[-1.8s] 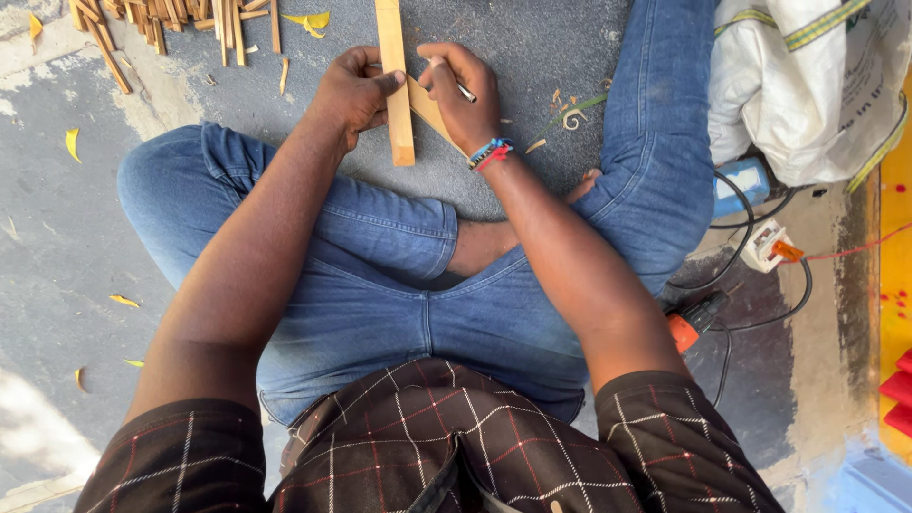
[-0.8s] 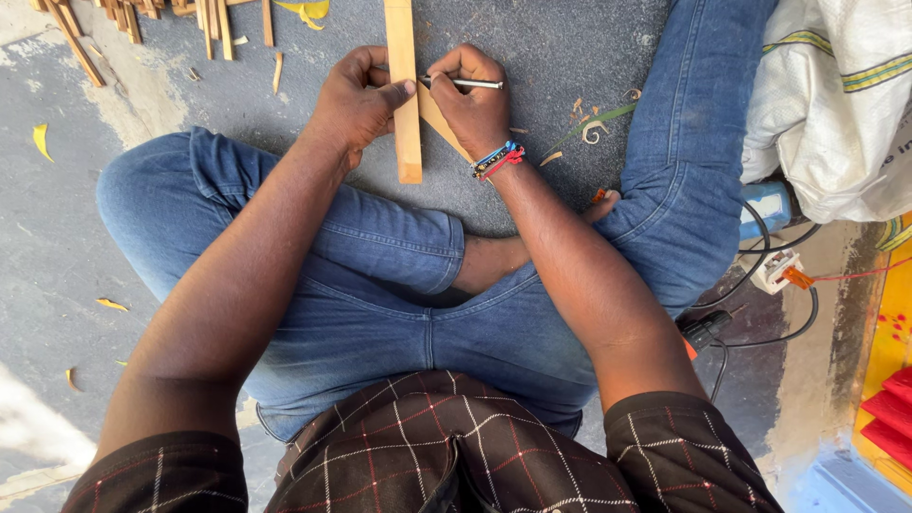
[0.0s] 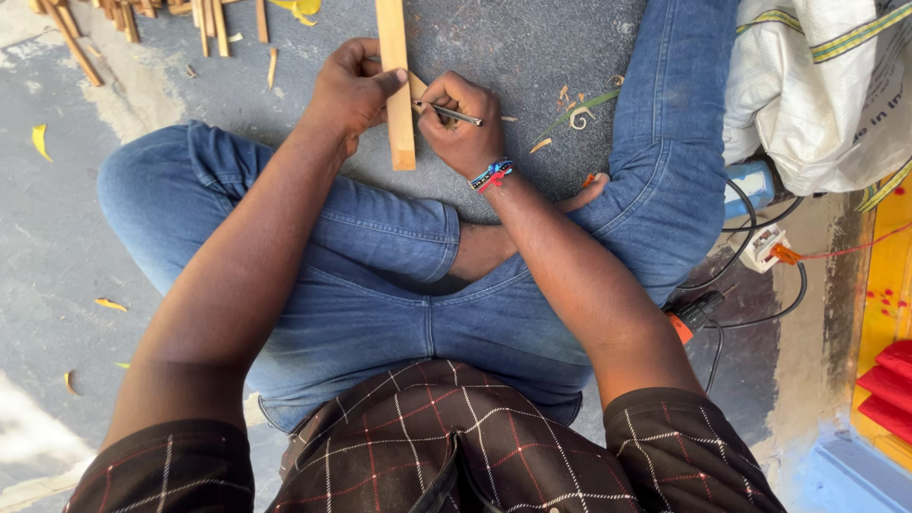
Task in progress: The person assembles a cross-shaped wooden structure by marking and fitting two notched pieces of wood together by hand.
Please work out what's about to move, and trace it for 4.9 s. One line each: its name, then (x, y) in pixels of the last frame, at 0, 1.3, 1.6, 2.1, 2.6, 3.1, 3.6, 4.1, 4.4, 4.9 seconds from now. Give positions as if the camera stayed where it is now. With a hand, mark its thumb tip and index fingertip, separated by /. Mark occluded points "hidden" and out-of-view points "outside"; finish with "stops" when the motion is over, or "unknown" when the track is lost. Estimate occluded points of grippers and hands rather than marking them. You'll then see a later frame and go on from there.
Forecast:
light wooden block: (396, 77) (398, 74) (397, 75) (358, 47) (423, 63) (436, 89) (446, 79) (437, 83) stops
light wooden block: (433, 111) (433, 111) (433, 111) (442, 109) (458, 80) (464, 92) (474, 89) (469, 84) stops
thin silver pencil: (450, 113) (448, 74) (453, 93) (446, 107) (501, 68) (509, 65) (520, 62) stops
left hand: (402, 71)/(392, 55) (403, 68)/(392, 52) (402, 63)/(392, 48) (361, 33)/(350, 6) (431, 69)/(424, 23) (452, 88)/(438, 40) (462, 82)/(442, 31) (457, 84)/(442, 31) (459, 88)/(441, 32) (453, 84)/(439, 30)
right hand: (427, 102)/(429, 101) (420, 65)/(425, 66) (425, 88)/(432, 92) (427, 111)/(432, 77) (439, 55)/(481, 26) (458, 48)/(481, 27) (468, 46)/(488, 21) (463, 38)/(478, 8) stops

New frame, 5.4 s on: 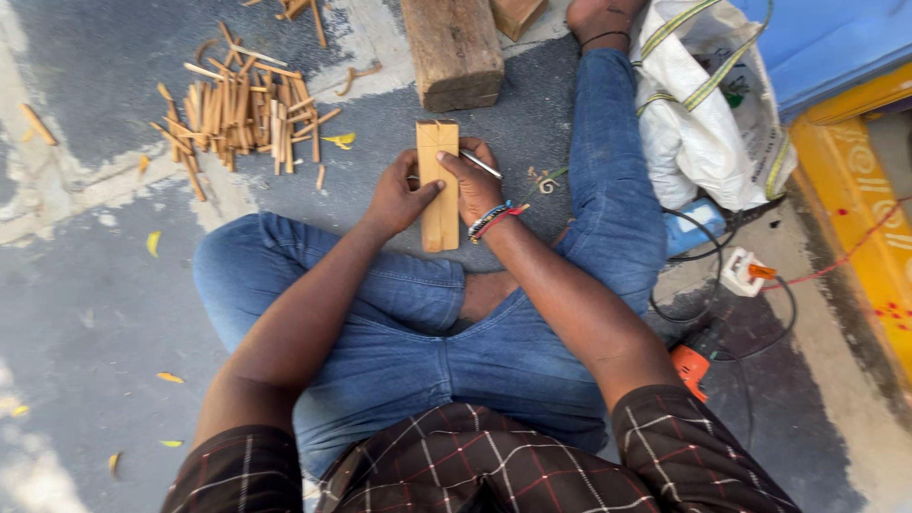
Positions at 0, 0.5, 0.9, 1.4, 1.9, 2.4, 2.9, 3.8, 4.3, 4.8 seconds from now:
light wooden block: (429, 187) (426, 191) (424, 190) (427, 190) (408, 196) (409, 180) (390, 180) (394, 179) stops
light wooden block: (449, 185) (445, 189) (444, 189) (447, 189) (429, 203) (444, 204) (434, 206) stops
thin silver pencil: (480, 164) (476, 165) (475, 166) (478, 162) (445, 186) (473, 183) (465, 170) hidden hidden hidden
left hand: (441, 183)/(428, 157) (438, 186)/(430, 165) (435, 186)/(425, 164) (437, 185)/(433, 170) (425, 188)/(413, 173) (414, 165)/(406, 147) (404, 155)/(399, 150) (411, 160)/(396, 130) (407, 160)/(395, 136) (405, 155)/(393, 129)
right hand: (443, 157)/(454, 144) (440, 155)/(449, 146) (438, 156)/(448, 146) (449, 148)/(451, 148) (424, 184)/(445, 178) (450, 184)/(463, 176) (456, 164)/(457, 165) unknown

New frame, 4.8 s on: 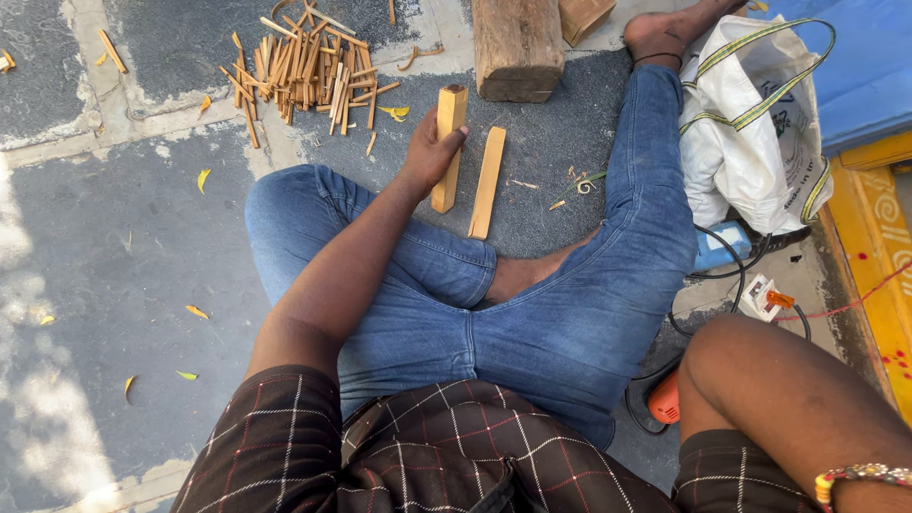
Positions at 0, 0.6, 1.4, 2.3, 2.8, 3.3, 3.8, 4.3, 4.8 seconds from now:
light wooden block: (449, 148) (443, 140) (439, 162) (466, 174) (466, 165) (459, 166) (480, 172) (480, 172) (517, 179)
light wooden block: (487, 182) (487, 182) (486, 181) (505, 173) (491, 161) (499, 163) stops
thin silver pencil: hidden (530, 162) (489, 182) (501, 167) (468, 197) (475, 190) (495, 165) (502, 167) (531, 169)
left hand: (465, 133)/(455, 108) (455, 122)/(447, 101) (437, 139)/(414, 132) (455, 154)/(431, 148) (465, 161)/(446, 143) (453, 134)/(445, 111) (461, 146)/(467, 121) (471, 146)/(465, 130) (488, 158)/(491, 135)
right hand: outside (499, 136)/(503, 134) (473, 187)/(495, 182) (486, 171)/(501, 145) (463, 192)/(477, 162) (456, 179)/(469, 146) (475, 150)/(483, 131) (484, 144)/(474, 143) (509, 153)/(513, 157)

